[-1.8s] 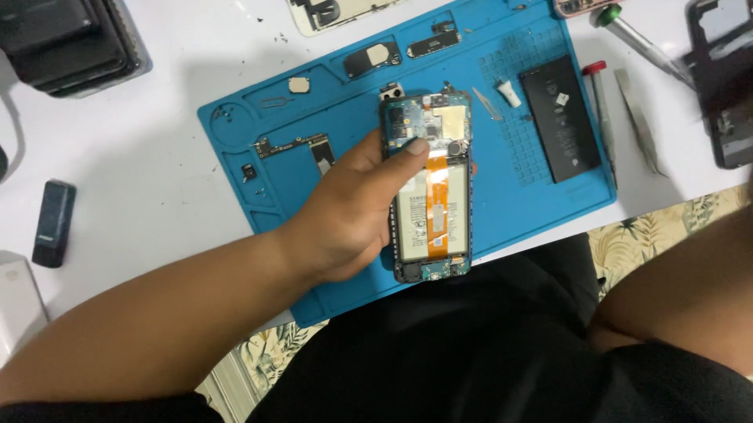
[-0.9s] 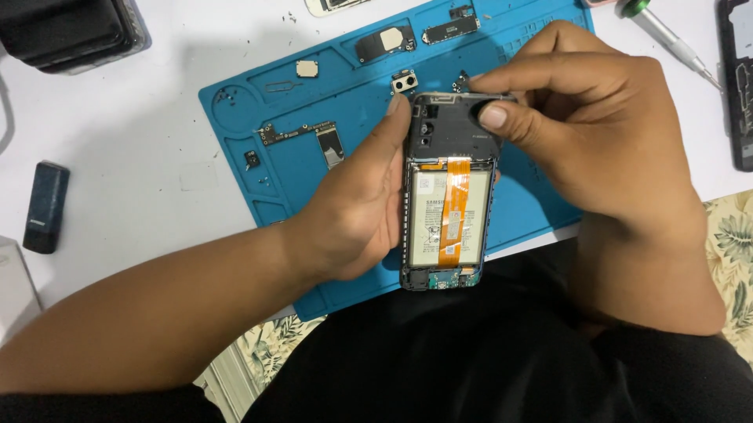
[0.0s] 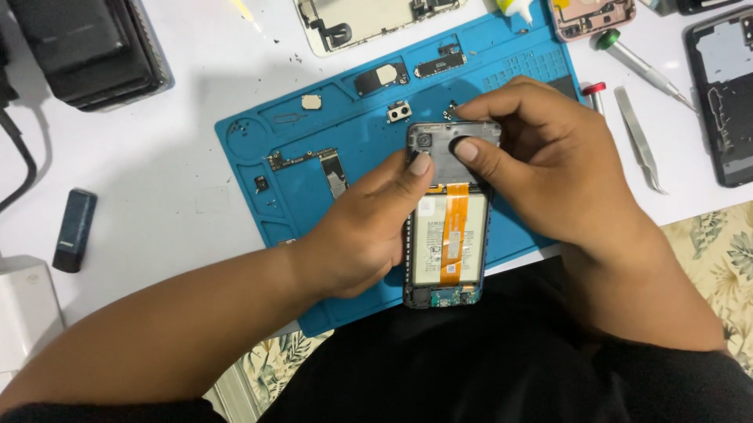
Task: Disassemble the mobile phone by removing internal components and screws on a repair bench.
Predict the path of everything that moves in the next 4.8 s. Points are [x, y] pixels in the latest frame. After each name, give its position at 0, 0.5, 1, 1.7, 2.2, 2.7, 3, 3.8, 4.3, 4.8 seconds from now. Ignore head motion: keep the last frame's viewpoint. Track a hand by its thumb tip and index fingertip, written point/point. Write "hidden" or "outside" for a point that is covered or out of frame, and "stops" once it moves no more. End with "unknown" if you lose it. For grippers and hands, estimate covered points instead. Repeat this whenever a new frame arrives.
opened phone with orange flex cable: [448, 215] [457, 209] [461, 224] [457, 219] [448, 225] [442, 227] [437, 241] [438, 232] [439, 238] [442, 231]
black plastic motherboard cover: [453, 153] [466, 151] [474, 175] [466, 164] [456, 164] [450, 163] [455, 175] stops
left hand: [422, 164]/[464, 159] [435, 170]/[454, 191] [443, 180]/[451, 205] [450, 188]/[470, 165] [446, 183]/[460, 166] [448, 183]/[459, 156] [455, 193]/[468, 174] [459, 202]/[465, 163] [455, 203]/[464, 168] [462, 203]/[466, 167]
right hand: [461, 143]/[463, 109] [476, 132]/[481, 114] [487, 151]/[495, 169] [488, 160]/[496, 172] [493, 161]/[516, 197] [485, 176]/[501, 198] [513, 178]/[494, 223] [492, 188]/[508, 227] [475, 233]/[491, 243] [486, 203]/[510, 241]

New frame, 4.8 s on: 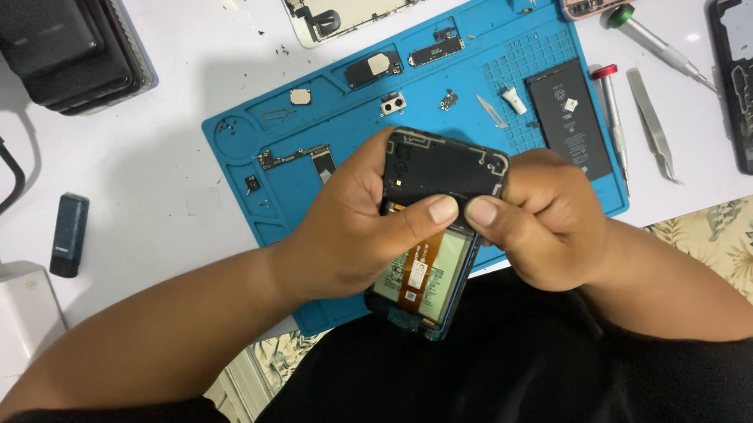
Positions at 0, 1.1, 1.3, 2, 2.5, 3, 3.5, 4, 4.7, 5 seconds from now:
opened phone with orange flex cable: [432, 233] [453, 234] [452, 204] [543, 172] [460, 217] [455, 220] stops
black plastic motherboard cover: [445, 172] [457, 172] [450, 139] [540, 100] [445, 160] stops
red-capped screwdriver: [614, 122] [614, 122] [614, 122] [614, 122] [614, 122] [614, 122] [614, 122] [720, 38] [552, 84] [577, 38]
small white tube: [513, 100] [513, 100] [513, 100] [513, 100] [513, 100] [513, 100] [513, 100] [513, 100] [537, 46] [547, 24]
left hand: [451, 204]/[456, 163] [408, 171]/[440, 198] [401, 161]/[418, 191] [336, 125]/[371, 88] [432, 184]/[420, 168] [429, 189]/[421, 161] stops
right hand: [478, 203]/[505, 241] [497, 138]/[527, 190] [505, 119]/[513, 161] [588, 78]/[596, 126] [471, 146]/[511, 178] [464, 157]/[507, 178] [648, 81]/[667, 121] [680, 63]/[703, 67] [535, 69]/[552, 65] [557, 35]/[561, 35]

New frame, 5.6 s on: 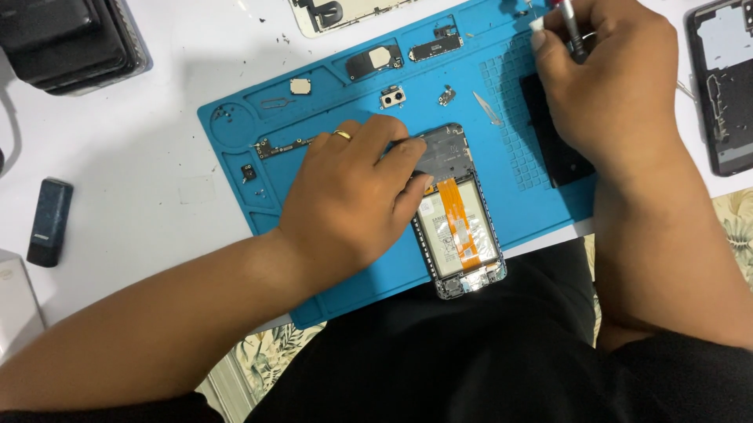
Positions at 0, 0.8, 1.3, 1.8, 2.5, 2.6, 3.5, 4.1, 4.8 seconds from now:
red-capped screwdriver: [573, 31] [573, 27] [605, 24] outside [591, 143] [547, 147] [646, 92] [628, 78] hidden
black phone back housing: [726, 87] [726, 87] [726, 87] [735, 84] [555, 110] [522, 115] [484, 78] stops
right hand: [544, 33]/[550, 35] [542, 30]/[549, 34] [561, 1]/[587, 8] [686, 98]/[706, 92] [535, 154]/[602, 106] [496, 157]/[563, 104] [674, 52]/[611, 62] [581, 76]/[689, 20] [540, 107]/[628, 66]

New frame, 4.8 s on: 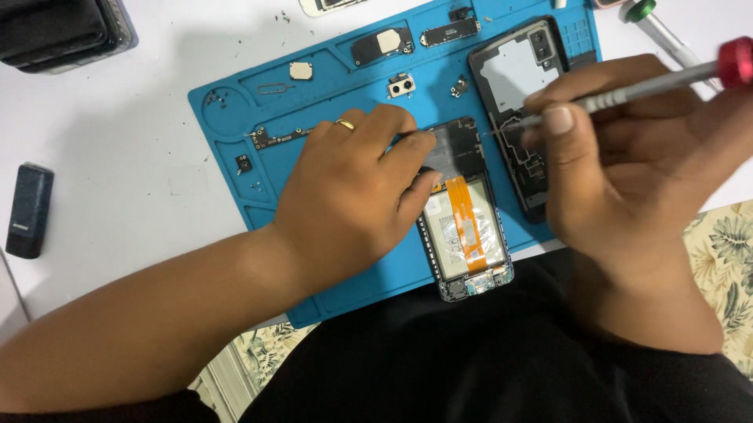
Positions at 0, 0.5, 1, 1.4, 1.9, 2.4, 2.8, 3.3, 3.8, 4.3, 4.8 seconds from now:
black plastic motherboard cover: [451, 149] [444, 157] [448, 159] [450, 160] [450, 159] [445, 160] [433, 166] [436, 165] [441, 163] [426, 166] [441, 162]
red-capped screwdriver: [629, 93] [548, 88] [520, 88] [517, 91] [518, 92] [508, 113] [477, 144] [479, 140] [478, 137] [448, 143] [471, 140]
right hand: [565, 95]/[673, 52] [497, 92]/[635, 2] [479, 91]/[591, 1] [478, 90]/[585, 4] [477, 95]/outside [472, 127]/[569, 31] [434, 154]/[486, 100] [453, 145]/[481, 105] [475, 140]/[483, 96] [447, 143]/[448, 110] [468, 146]/[470, 107]

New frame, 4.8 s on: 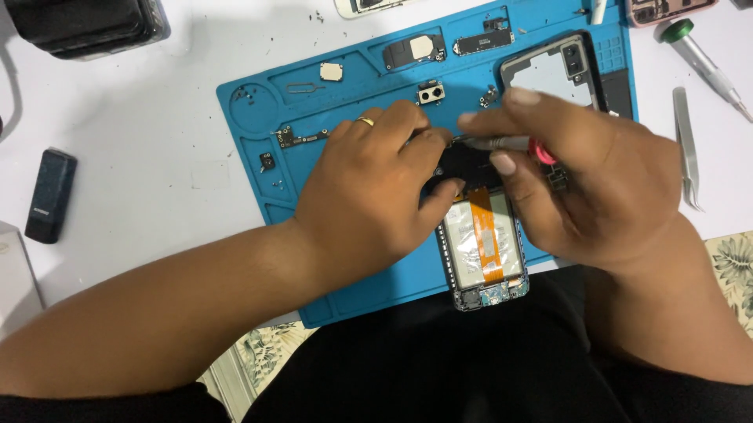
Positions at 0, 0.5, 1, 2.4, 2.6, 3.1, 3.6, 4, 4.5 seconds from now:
opened phone with orange flex cable: [475, 220] [478, 220] [484, 239] [482, 243] [484, 243] [488, 243] [493, 231] stops
black plastic motherboard cover: [465, 165] [450, 162] [443, 179] [457, 180] [453, 176] [457, 179] [483, 165] stops
red-capped screwdriver: [504, 143] [489, 160] [473, 178] hidden [498, 158] [668, 105] outside outside [669, 94]
left hand: [456, 183]/[442, 147] [458, 180]/[447, 147] [459, 185]/[450, 161] [461, 197]/[460, 149] [458, 194]/[452, 159] [463, 191]/[455, 159] [464, 191]/[455, 144] stops
right hand: [499, 150]/[507, 110] [494, 158]/[484, 144] [475, 173]/[476, 144] [478, 175]/[493, 139] [489, 170]/[489, 128] [486, 166]/[487, 132] outside [700, 58]/outside [618, 113]/[746, 34]

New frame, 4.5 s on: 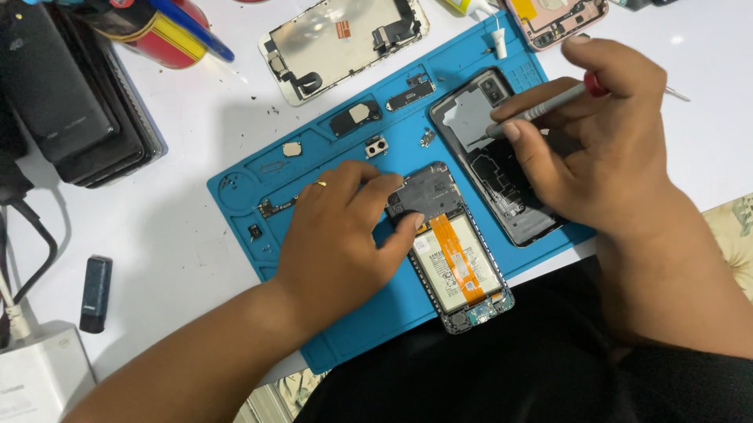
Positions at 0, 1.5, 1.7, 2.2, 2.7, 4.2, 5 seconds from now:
red-capped screwdriver: [539, 110] [538, 81] [476, 147] [461, 146] [465, 151] [477, 126] [470, 115]
black phone back housing: [500, 159] [500, 159] [500, 159] [472, 138] [494, 166] [510, 178] [514, 179]
right hand: [514, 130]/[564, 60] [530, 127]/[534, 100] [475, 158]/[474, 141] [469, 156]/[463, 142] [472, 159]/[461, 142] [464, 142]/[472, 124] [466, 131]/[462, 112]

